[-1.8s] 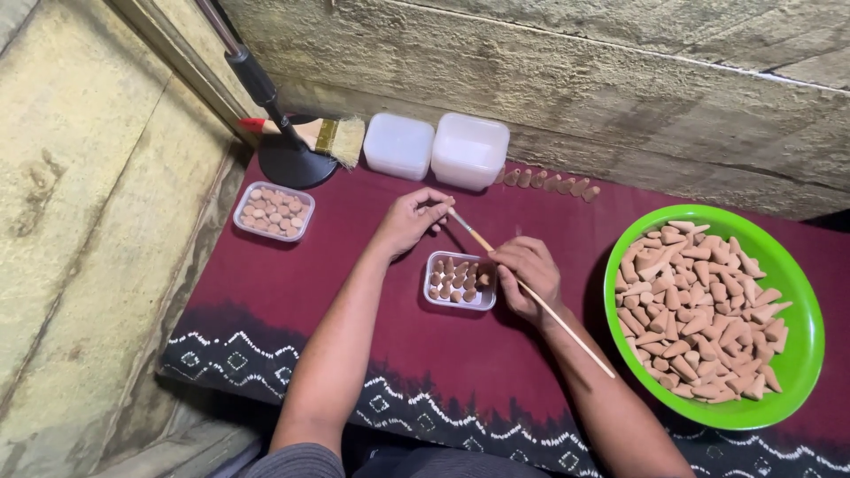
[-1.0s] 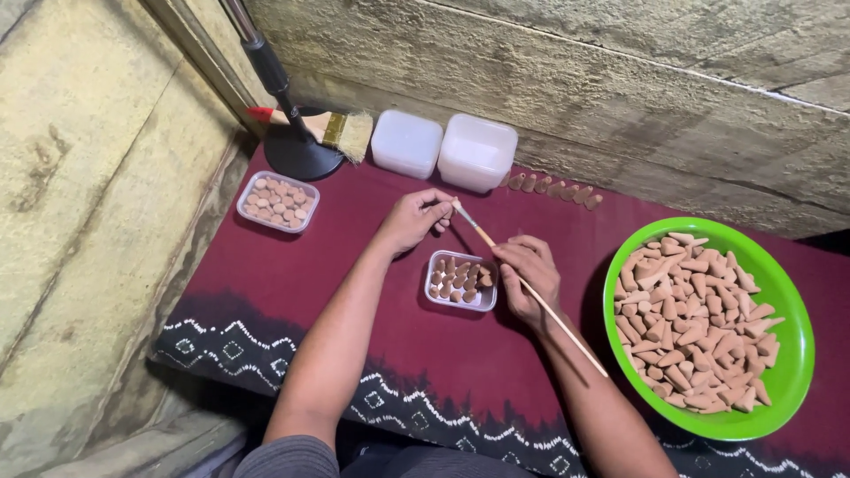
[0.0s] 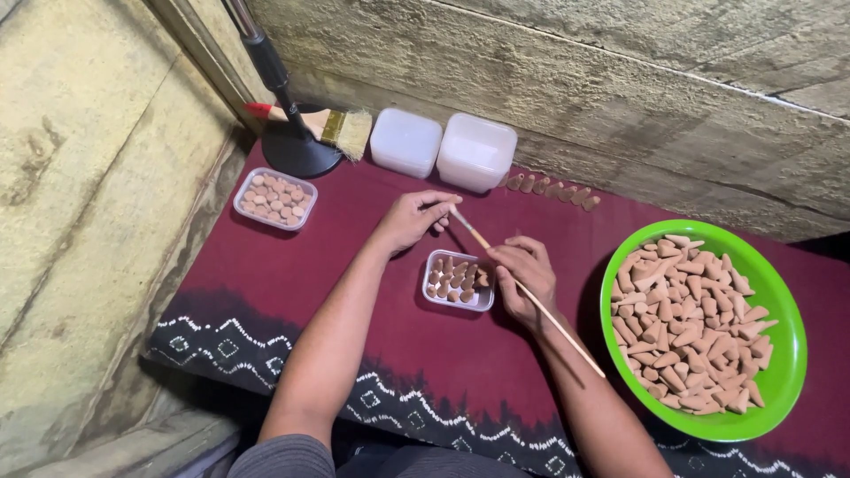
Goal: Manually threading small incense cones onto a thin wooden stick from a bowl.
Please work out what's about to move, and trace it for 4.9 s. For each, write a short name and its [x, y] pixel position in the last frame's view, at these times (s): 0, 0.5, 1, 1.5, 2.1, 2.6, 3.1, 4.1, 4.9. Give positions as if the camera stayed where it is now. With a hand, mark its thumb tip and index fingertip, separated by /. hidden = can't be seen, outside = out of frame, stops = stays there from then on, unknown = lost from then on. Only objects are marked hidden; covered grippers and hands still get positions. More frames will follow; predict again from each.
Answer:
thin long wooden paintbrush: [527, 292] [528, 293] [528, 300] [531, 294] [529, 292] [535, 289] [549, 276] [552, 275] [556, 282]
right hand: [499, 265]/[489, 252] [504, 267]/[493, 253] [498, 275]/[486, 264] [506, 266]/[496, 254] [503, 263]/[495, 251] [509, 261]/[497, 254] [524, 250]/[509, 244] stops

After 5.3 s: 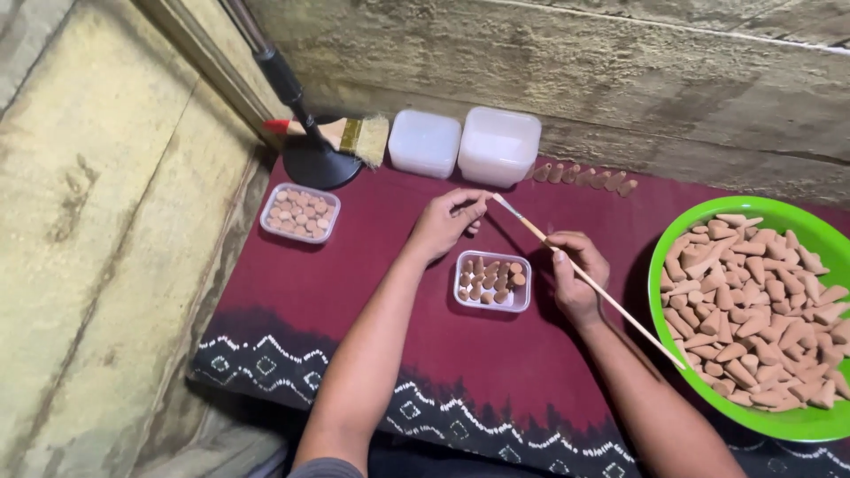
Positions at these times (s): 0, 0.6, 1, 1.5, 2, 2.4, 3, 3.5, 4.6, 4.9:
small tan incense cone: [483, 199] [480, 205] [476, 209] [477, 209] [480, 203] [483, 201] [476, 200] [490, 216] hidden hidden
left hand: [483, 206]/[487, 196] [481, 208]/[483, 200] [484, 213]/[485, 198] [479, 206]/[484, 192] [483, 210]/[474, 195] [488, 211]/[478, 195] [476, 200]/[481, 198] [494, 223]/[503, 199] [516, 321]/[525, 313] [515, 320]/[523, 320]
right hand: [559, 248]/[552, 240] [557, 253]/[543, 248] [553, 257]/[538, 256] [555, 257]/[540, 253] [567, 249]/[553, 247] [569, 246]/[554, 244] [548, 258]/[536, 258] [560, 240]/[546, 241] stops

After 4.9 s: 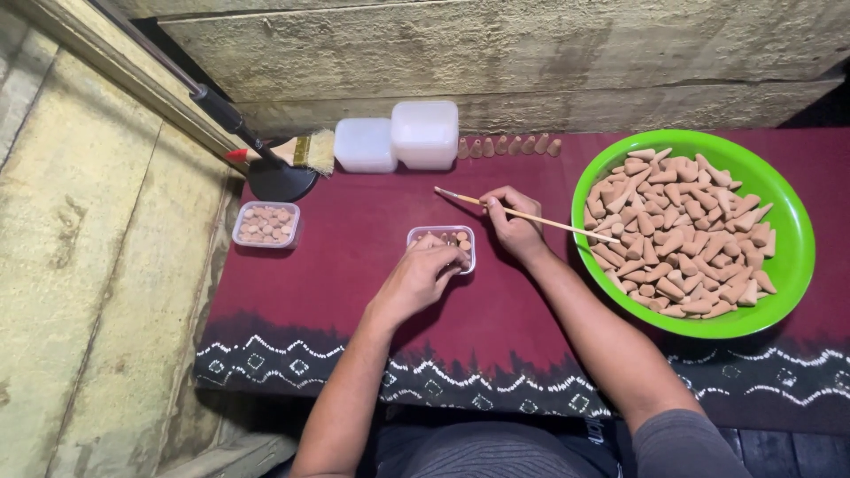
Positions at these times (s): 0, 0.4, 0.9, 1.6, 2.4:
left hand: [458, 271]/[463, 268] [453, 268]/[463, 270] [452, 272]/[463, 267] [448, 260]/[452, 252] [453, 267]/[446, 263]

